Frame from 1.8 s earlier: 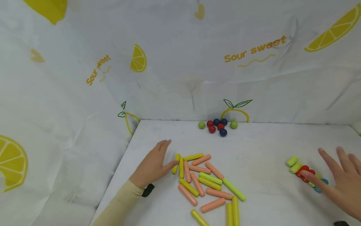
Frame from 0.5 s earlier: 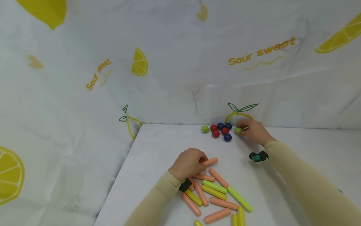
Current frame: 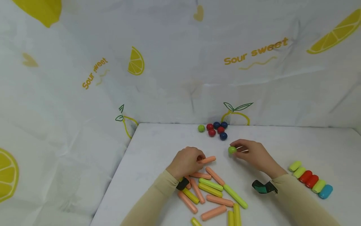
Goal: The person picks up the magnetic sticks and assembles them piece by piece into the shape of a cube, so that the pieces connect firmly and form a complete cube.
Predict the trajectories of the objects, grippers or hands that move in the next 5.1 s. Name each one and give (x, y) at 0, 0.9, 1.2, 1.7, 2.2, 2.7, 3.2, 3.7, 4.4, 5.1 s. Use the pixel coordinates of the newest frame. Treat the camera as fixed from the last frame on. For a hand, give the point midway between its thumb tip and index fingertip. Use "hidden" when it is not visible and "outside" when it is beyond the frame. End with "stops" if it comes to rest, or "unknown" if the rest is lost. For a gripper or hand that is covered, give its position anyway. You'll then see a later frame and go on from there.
pink magnetic stick: (206, 160) (210, 162) (215, 165) (224, 158) (227, 156) (227, 155) (227, 156) (228, 155) (227, 163) (227, 163)
green magnetic ball: (232, 150) (224, 160) (230, 165) (241, 160) (245, 158) (245, 158) (245, 157) (245, 157) (244, 175) (242, 176)
green magnetic ball: (201, 128) (201, 128) (201, 128) (201, 128) (202, 128) (200, 131) (208, 147) (212, 152) (214, 155) (215, 156)
left hand: (209, 163) (213, 166) (217, 168) (213, 140) (205, 129) (205, 132) (214, 149) (218, 154) (220, 156) (211, 162)
right hand: (236, 151) (228, 160) (226, 164) (234, 160) (238, 159) (238, 159) (238, 159) (238, 158) (236, 167) (237, 169)

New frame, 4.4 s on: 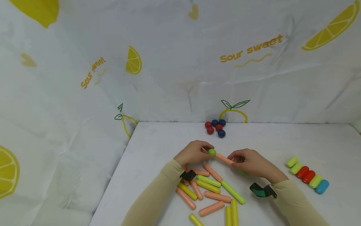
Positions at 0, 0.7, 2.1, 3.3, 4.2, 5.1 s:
pink magnetic stick: (225, 159) (225, 160) (250, 159) (251, 159) (250, 156) (251, 156)
green magnetic ball: (241, 171) (240, 173) (257, 175) (256, 171) stops
green magnetic ball: (212, 153) (213, 153) (245, 145) (247, 143) stops
pink magnetic stick: (200, 172) (200, 172) (231, 146) stops
pink magnetic stick: (186, 178) (186, 178) (186, 178) (186, 178) (205, 166) (241, 170)
left hand: (218, 153) (209, 159) (234, 147) (194, 167) (210, 169) (246, 172)
right hand: (234, 164) (234, 166) (254, 158) (258, 159) stops

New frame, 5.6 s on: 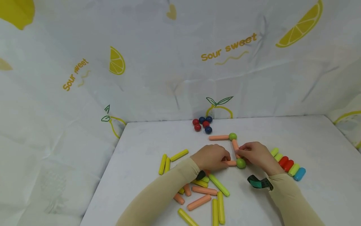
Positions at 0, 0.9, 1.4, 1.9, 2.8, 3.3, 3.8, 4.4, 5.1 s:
pink magnetic stick: (236, 149) (230, 150) stops
pink magnetic stick: (187, 190) (187, 190) (187, 190) (187, 190) (183, 184) (184, 167) (193, 154) (213, 152) (227, 142)
dark blue magnetic ball: (208, 130) (208, 130) (208, 130) (208, 130) (206, 130) (204, 140) (208, 154) (229, 153) (245, 143)
left hand: (234, 165) (191, 150) (184, 154) (184, 158) (187, 181) (189, 167) (196, 156) (216, 153) (213, 120)
right hand: (243, 153) (243, 151) (243, 151) (242, 146) (210, 130) (208, 140) (212, 156) (222, 154) (237, 145)

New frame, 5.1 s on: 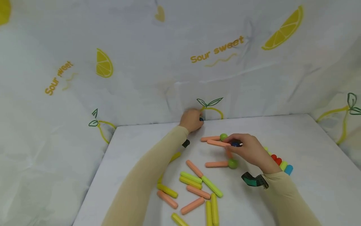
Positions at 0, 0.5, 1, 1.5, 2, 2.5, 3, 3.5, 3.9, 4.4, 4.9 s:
pink magnetic stick: (218, 143) (218, 144) (214, 146) (212, 149) (206, 148) (199, 149) stops
dark blue magnetic ball: (236, 144) (235, 144) (230, 146) (229, 146) (212, 134) (197, 136) stops
dark blue magnetic ball: (201, 119) (203, 120) (197, 144) (197, 150) (200, 161) (200, 162) stops
left hand: (204, 121) (207, 123) (204, 144) (205, 150) (208, 157) (206, 152) (205, 155) (205, 155) (204, 155) (203, 156) (200, 156)
right hand: (228, 146) (228, 147) (225, 148) (224, 147) (214, 134) (201, 136) (203, 136) (210, 138) (213, 152) (214, 165) (214, 164)

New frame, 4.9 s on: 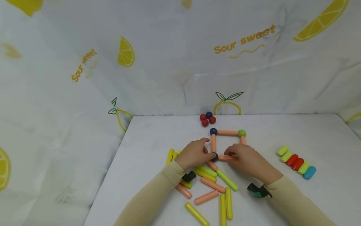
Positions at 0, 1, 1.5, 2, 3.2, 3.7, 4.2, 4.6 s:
light green magnetic stick: (207, 171) (204, 172) (203, 163) (206, 156) (225, 142) (229, 142) stops
short light green magnetic piece: (283, 151) (283, 151) (278, 150) (239, 148) (235, 132) (237, 134) (237, 137) (236, 138)
left hand: (217, 150) (208, 174) (210, 165) (214, 158) (229, 146) (233, 145) stops
right hand: (231, 159) (295, 151) (285, 151) (244, 150) (239, 132) (243, 131) (244, 134) (243, 136)

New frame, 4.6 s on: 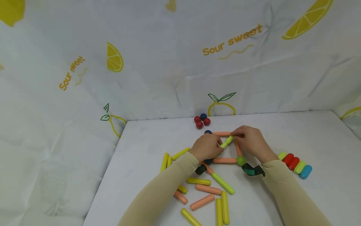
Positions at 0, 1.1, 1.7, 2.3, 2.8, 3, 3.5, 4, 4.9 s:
dark blue magnetic ball: (208, 161) (203, 161) stops
light green magnetic stick: (223, 146) (210, 150) stops
pink magnetic stick: (180, 196) (180, 196) (180, 196) (181, 197) (182, 190) (184, 175) (195, 142) (191, 140) (200, 127)
pink magnetic stick: (208, 169) (208, 169) (208, 169) (196, 168) (195, 170) (199, 165) (218, 144) (200, 166) (229, 123)
light green magnetic stick: (223, 183) (223, 183) (223, 183) (225, 198) (225, 198) (224, 194) (227, 165) (213, 178) (217, 178)
left hand: (227, 148) (207, 160) (185, 178) (180, 197) (184, 191) (188, 178) (199, 148) (195, 144) (205, 129)
right hand: (237, 137) (235, 136) (213, 159) (207, 174) (206, 175) (205, 167) (221, 148) (205, 167) (232, 127)

